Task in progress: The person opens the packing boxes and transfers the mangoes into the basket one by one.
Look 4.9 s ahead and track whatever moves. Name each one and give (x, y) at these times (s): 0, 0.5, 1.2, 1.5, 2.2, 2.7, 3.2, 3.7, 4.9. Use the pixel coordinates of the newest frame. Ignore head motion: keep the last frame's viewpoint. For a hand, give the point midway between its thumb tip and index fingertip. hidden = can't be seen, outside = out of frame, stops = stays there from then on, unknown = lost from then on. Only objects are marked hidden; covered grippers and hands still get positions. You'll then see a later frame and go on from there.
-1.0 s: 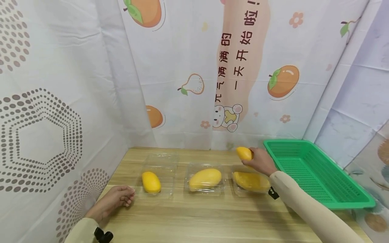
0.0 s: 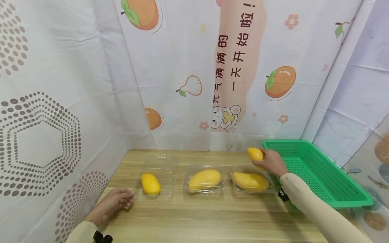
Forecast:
small yellow mango: (255, 155) (262, 154) (269, 156) (273, 156) (284, 159) (292, 165) (298, 172) (300, 178) hidden
right hand: (256, 159) (262, 159) (269, 159) (273, 158) (285, 162) (293, 168) (299, 173) (302, 180) unknown

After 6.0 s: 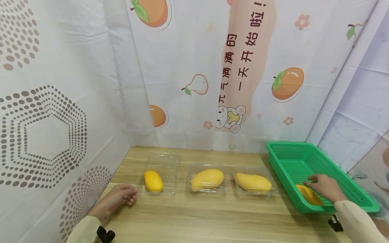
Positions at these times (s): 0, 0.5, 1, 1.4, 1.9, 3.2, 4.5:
right hand: (307, 184) (300, 171) (285, 169) (273, 169) (262, 171) (232, 173) (207, 178)

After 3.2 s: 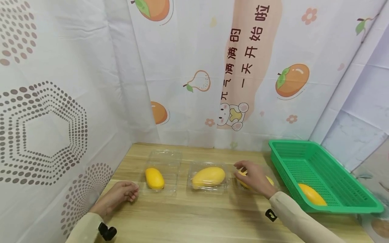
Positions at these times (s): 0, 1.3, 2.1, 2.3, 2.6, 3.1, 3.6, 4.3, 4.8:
right hand: (234, 171) (208, 176) (193, 171) (190, 172) (186, 172) (178, 175) (169, 178) (157, 180) (152, 181)

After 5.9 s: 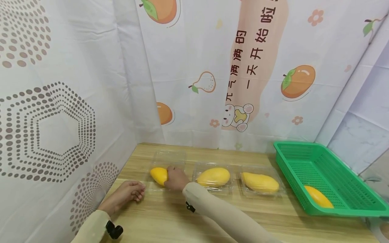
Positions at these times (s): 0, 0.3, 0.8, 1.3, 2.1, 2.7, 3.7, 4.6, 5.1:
small yellow mango: (159, 176) (159, 176) (158, 175) (158, 176) (159, 175) (161, 173) (165, 171) (173, 170) (177, 169)
right hand: (164, 179) (161, 179) (159, 179) (161, 184) (162, 182) (162, 178) (167, 177) (174, 176) (179, 175)

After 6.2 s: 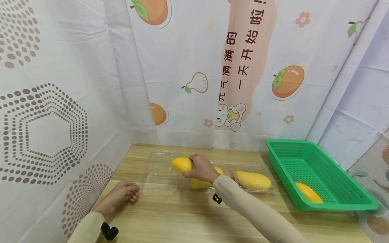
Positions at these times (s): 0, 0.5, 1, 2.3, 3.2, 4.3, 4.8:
small yellow mango: (182, 165) (188, 163) (195, 162) (214, 161) (226, 159) (245, 157) (253, 155)
right hand: (183, 170) (189, 168) (195, 167) (215, 167) (226, 164) (246, 163) (254, 160)

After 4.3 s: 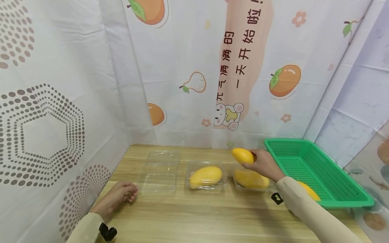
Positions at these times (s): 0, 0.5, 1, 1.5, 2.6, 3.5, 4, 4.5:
small yellow mango: (243, 156) (251, 154) (260, 153) (269, 153) (286, 158) (297, 166) (301, 170) (304, 172)
right hand: (244, 162) (252, 159) (261, 159) (270, 160) (288, 163) (300, 171) (304, 176) (307, 180)

